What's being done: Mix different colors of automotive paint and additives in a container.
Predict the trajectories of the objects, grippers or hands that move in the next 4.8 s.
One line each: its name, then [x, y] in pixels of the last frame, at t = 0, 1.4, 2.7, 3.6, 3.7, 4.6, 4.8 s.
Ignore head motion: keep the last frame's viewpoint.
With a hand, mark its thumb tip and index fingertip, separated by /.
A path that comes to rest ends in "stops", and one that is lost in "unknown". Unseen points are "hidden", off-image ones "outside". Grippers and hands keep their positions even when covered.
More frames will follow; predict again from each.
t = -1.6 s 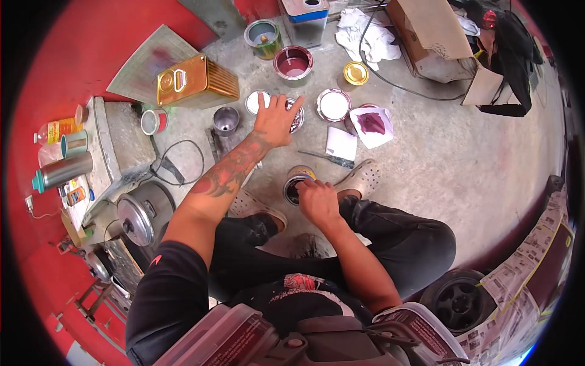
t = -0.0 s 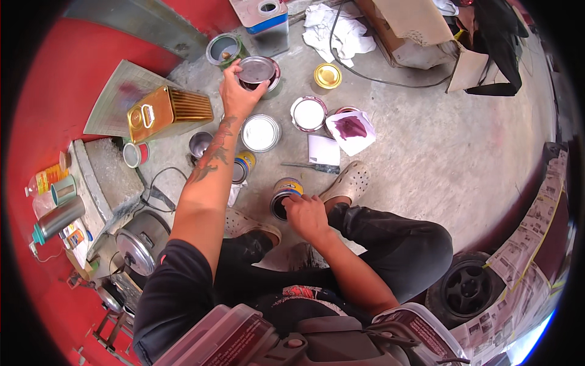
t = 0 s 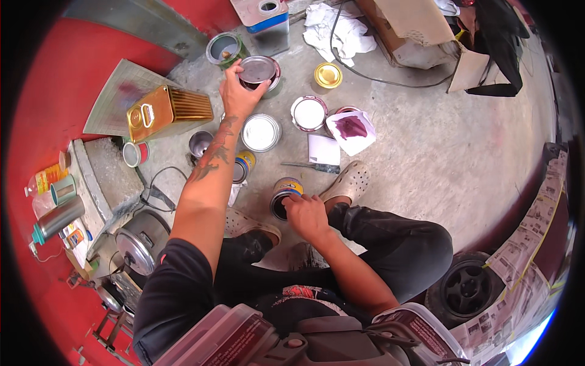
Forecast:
open mixing can with yellow and blue label: [285, 199] [297, 194] [145, 179] [154, 197] [158, 200] [142, 177] [139, 176]
flat metal stirring stick: hidden [299, 198] [146, 153] [152, 184] [157, 189] [133, 157] [130, 156]
large rectangular gold tin: [168, 113] [168, 113] [173, 107] [160, 148] [163, 148] [158, 117] [169, 103]
left hand: [268, 82]/[241, 67] [294, 208]/[290, 171] [166, 177]/[136, 177] [172, 191]/[147, 200] [175, 196]/[151, 203] [162, 171]/[138, 178] [159, 170]/[134, 177]
right hand: [291, 208]/[289, 206] [305, 199]/[304, 194] [184, 120]/[148, 92] [154, 174]/[139, 175] [153, 178]/[144, 178] [158, 126]/[132, 126] [172, 107]/[144, 103]

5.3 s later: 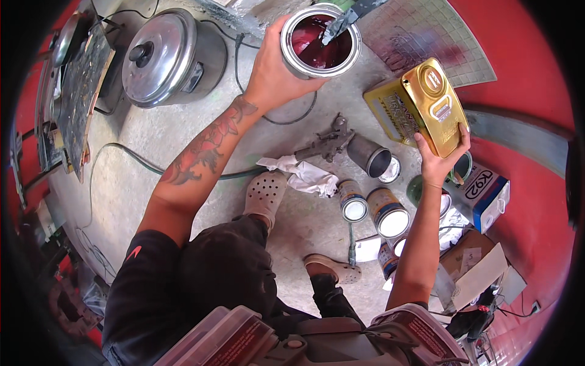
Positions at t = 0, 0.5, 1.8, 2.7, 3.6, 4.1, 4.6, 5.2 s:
open mixing can with yellow and blue label: [320, 43] [320, 60] [352, 76] [350, 81] [355, 82] [342, 66] [351, 117] [343, 279]
flat metal stirring stick: [349, 17] [345, 31] [368, 48] [366, 55] [376, 58] [360, 39] [404, 120] [372, 298]
large rectangular gold tin: [419, 108] [431, 99] [439, 111] [436, 111] [438, 115] [427, 98] [409, 118] [416, 115]
left hand: [328, 76]/[293, 16] [330, 91]/[301, 36] [355, 104]/[339, 51] [352, 110]/[339, 56] [353, 106]/[346, 57] [344, 94]/[329, 42] [319, 138]/[331, 60] [309, 263]/[353, 248]
right hand: [413, 134]/[462, 124] [427, 137]/[476, 107] [420, 104]/[397, 83] [423, 108]/[398, 78] [428, 130]/[420, 84] [425, 134]/[453, 99] [409, 141]/[446, 129] [404, 316]/[417, 310]

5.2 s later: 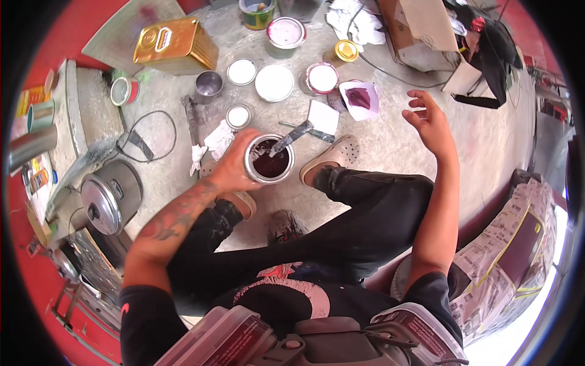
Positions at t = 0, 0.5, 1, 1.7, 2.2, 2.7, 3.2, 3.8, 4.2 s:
open mixing can with yellow and blue label: [269, 158] [287, 151] [281, 148] stops
flat metal stirring stick: [291, 138] [307, 137] [298, 141] stops
small round gold can: [341, 55] [341, 55] [341, 55] [341, 55] [341, 55] [336, 52] [313, 69] [259, 159] [263, 157]
small round gold lid: [346, 50] [346, 50] [338, 50] [335, 51] [337, 50] [406, 58] [465, 100] [402, 145] [398, 138]
left hand: [266, 180]/[264, 133] [279, 168]/[279, 133] [236, 191]/[242, 159] [248, 152]/[252, 108] [313, 80]/[311, 45] [331, 66]/[332, 39] [309, 91]/[299, 43] [257, 169]/[254, 140] [256, 169]/[256, 139]
right hand: [405, 112]/[411, 93] [355, 63]/[360, 42] [340, 63]/[343, 42] [336, 63]/[338, 38] [338, 60]/[338, 42] [408, 59]/[411, 53] [471, 105]/[472, 93] [408, 147]/[413, 135] [403, 139]/[407, 128]

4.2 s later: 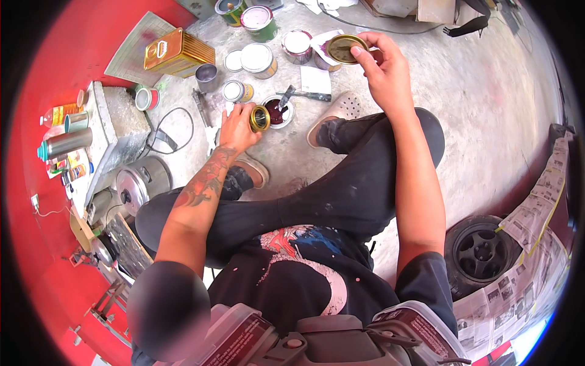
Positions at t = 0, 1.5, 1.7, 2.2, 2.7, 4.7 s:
small round gold can: [259, 118] [263, 115] [263, 115] [264, 116] [257, 86] [291, 15]
small round gold lid: [347, 48] [360, 58] [360, 58] [359, 61] [331, 21] outside
left hand: [258, 133]/[253, 106] [258, 131]/[260, 100] [258, 131]/[261, 100] [261, 130]/[263, 101] [268, 102]/[250, 73] [187, 86]/[169, 51]
right hand: [354, 48]/[356, 39] [353, 54]/[357, 42] [353, 54]/[356, 41] [353, 55]/[356, 43] [350, 33]/[350, 24] [282, 2]/outside

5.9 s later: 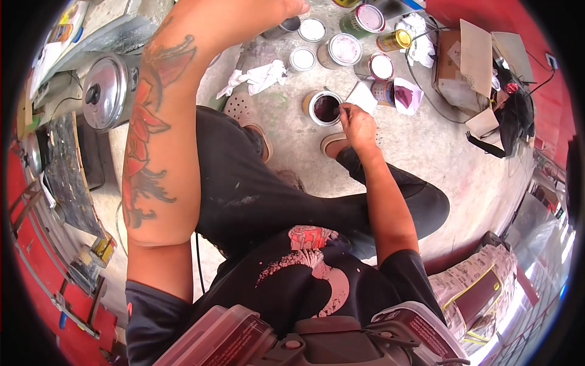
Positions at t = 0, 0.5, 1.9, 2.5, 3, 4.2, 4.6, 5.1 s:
left hand: [302, 7]/outside [291, 7]/outside [296, 17]/outside [298, 21]/outside stops

